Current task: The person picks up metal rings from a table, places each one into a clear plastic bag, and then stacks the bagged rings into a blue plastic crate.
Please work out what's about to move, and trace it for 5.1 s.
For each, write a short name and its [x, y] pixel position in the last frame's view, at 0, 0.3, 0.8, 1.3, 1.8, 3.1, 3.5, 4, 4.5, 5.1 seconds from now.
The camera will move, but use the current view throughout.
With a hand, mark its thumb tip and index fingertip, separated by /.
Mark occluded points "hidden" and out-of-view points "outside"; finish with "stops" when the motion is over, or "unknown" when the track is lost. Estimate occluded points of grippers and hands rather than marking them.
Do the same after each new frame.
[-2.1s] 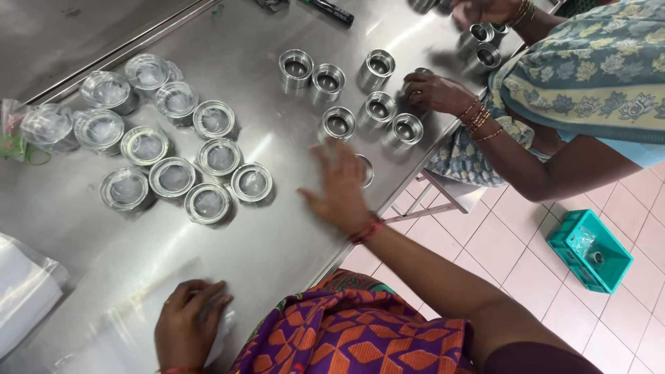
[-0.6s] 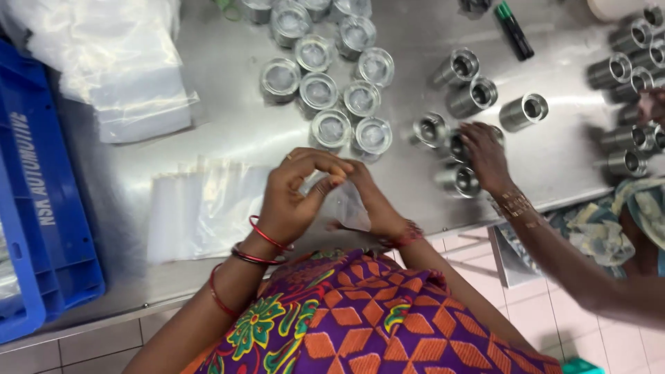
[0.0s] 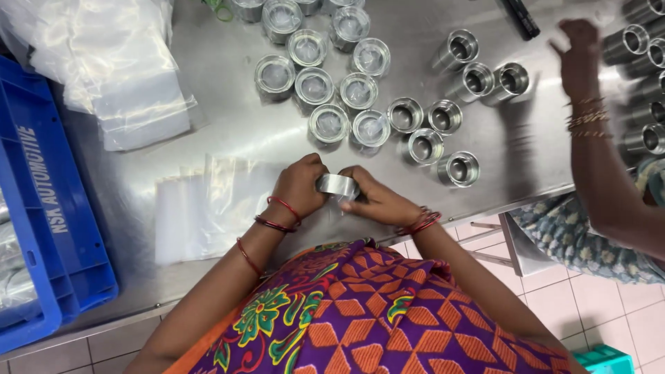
steel ring: [338, 187] [364, 169] [346, 146] [343, 135] stops
steel ring: [404, 115] [404, 115] [404, 115] [387, 145] [341, 191] [384, 146] [382, 130] stops
steel ring: [424, 146] [424, 146] [424, 146] [424, 146] [424, 146] [424, 146] [416, 143] [380, 185] [355, 186] [321, 187]
clear plastic bag: [338, 191] [364, 168] [347, 146] [343, 135] stops
clear plastic bag: hidden hidden [310, 205] [311, 203] [309, 200] [385, 146] [382, 130] stops
clear plastic bag: hidden hidden hidden hidden hidden hidden [311, 195] [323, 196] [329, 208] [320, 194]
left hand: [327, 191]/[327, 182] [301, 197]/[298, 182] [301, 205]/[304, 202] [313, 196]/[311, 196] [320, 195]/[316, 191] [294, 207]/[296, 202] [302, 203]/[307, 200] [318, 187]/[316, 185] [337, 180]/[333, 176] [317, 193]/[317, 181]
right hand: [340, 209]/[339, 183] [362, 194]/[369, 168] [338, 175]/[368, 111] [383, 166]/[385, 129] [353, 194]/[353, 176] [390, 178]/[389, 151] [396, 161]/[440, 122] [380, 202]/[384, 169] [337, 214]/[337, 171] [333, 212]/[326, 186]

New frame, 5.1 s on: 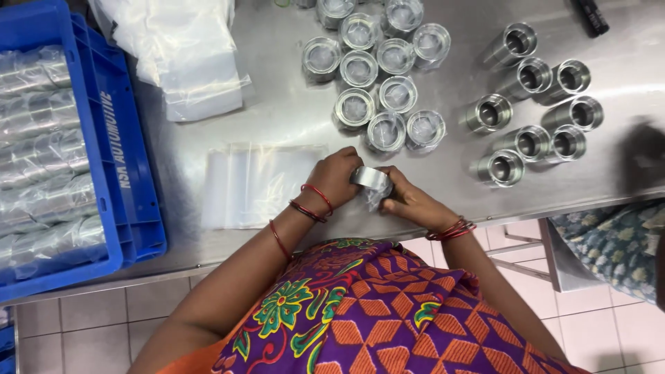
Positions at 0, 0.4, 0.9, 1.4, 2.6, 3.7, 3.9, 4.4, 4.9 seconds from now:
steel ring: [371, 180] [457, 181] [461, 94] stops
steel ring: [492, 112] [492, 112] [499, 112] [404, 188] [414, 156] [413, 98] stops
steel ring: [505, 167] [505, 167] [505, 167] [505, 167] [505, 167] [387, 193] [404, 191] [382, 191] [434, 189]
clear plastic bag: [373, 187] [458, 181] [461, 94] stops
clear plastic bag: hidden hidden [339, 184] [356, 192] [417, 155] [413, 98] stops
clear plastic bag: hidden hidden hidden hidden hidden [367, 200] [382, 201] [372, 202] [430, 190]
left hand: [361, 185]/[362, 172] [340, 180]/[344, 175] [340, 195]/[342, 191] [353, 190]/[355, 185] [365, 186]/[363, 161] [364, 185]/[364, 183] [374, 193]/[376, 190] [364, 202]/[374, 177] [336, 195]/[337, 175]
right hand: [376, 205]/[371, 179] [450, 199]/[457, 181] [489, 139]/[499, 94] [404, 207]/[403, 176] [412, 168]/[420, 146] [399, 196]/[411, 170] [391, 213]/[386, 176] [380, 199]/[386, 182] [419, 196]/[430, 188]

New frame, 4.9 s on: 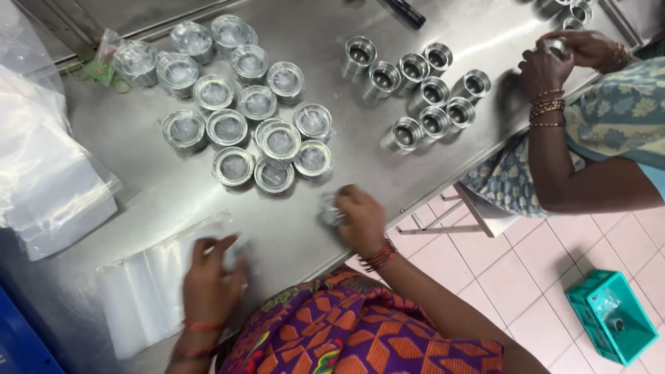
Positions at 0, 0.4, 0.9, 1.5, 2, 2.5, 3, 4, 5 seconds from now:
steel ring: [332, 210] [341, 175] stops
steel ring: [405, 133] [405, 133] [391, 155] [290, 244] [282, 233] [281, 226] [312, 144] [319, 143] [319, 143]
steel ring: [433, 122] [433, 122] [433, 122] [433, 122] [433, 122] [433, 122] [433, 122] [370, 157] [355, 219]
clear plastic bag: [332, 210] [341, 175] stops
clear plastic bag: hidden [270, 252] [273, 249] [280, 251] [299, 242] [282, 229] [313, 143] [319, 143] [319, 143]
clear plastic bag: hidden hidden hidden hidden hidden hidden [261, 248] [274, 256] [273, 257]
left hand: [245, 260]/[239, 240] [263, 262]/[265, 252] [270, 245]/[263, 244] [266, 244]/[264, 240] [263, 245]/[263, 243] [268, 240]/[268, 223] [247, 254]/[247, 245] [281, 254]/[275, 248] [277, 256]/[278, 252]
right hand: [326, 220]/[331, 209] [381, 191]/[364, 165] [389, 173]/[397, 137] [309, 242]/[309, 206] [281, 245]/[279, 222] [283, 249]/[281, 223] [327, 169]/[316, 148] [364, 175]/[378, 136] [414, 234]/[331, 194]

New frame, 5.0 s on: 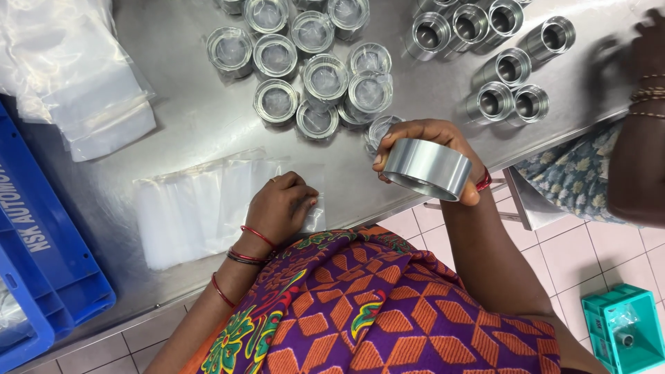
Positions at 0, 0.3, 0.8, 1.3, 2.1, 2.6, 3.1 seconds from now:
steel ring: [426, 168] [385, 166] [333, 194] [329, 184] [330, 176] [323, 174] hidden
clear plastic bag: [311, 199] [305, 199] [320, 202] [337, 195] [330, 176] [323, 174] hidden
left hand: [313, 200]/[314, 197] [311, 196]/[309, 195] [316, 188]/[315, 184] [316, 185]/[313, 185] [307, 196]/[300, 167] [258, 226]/[251, 212] [248, 228]/[244, 219]
right hand: [482, 198]/[393, 142] [427, 194]/[365, 147] [350, 184]/[351, 186] [326, 191]/[325, 164] [336, 182]/[333, 169] [393, 120]/[360, 97] [384, 82]/[312, 94]

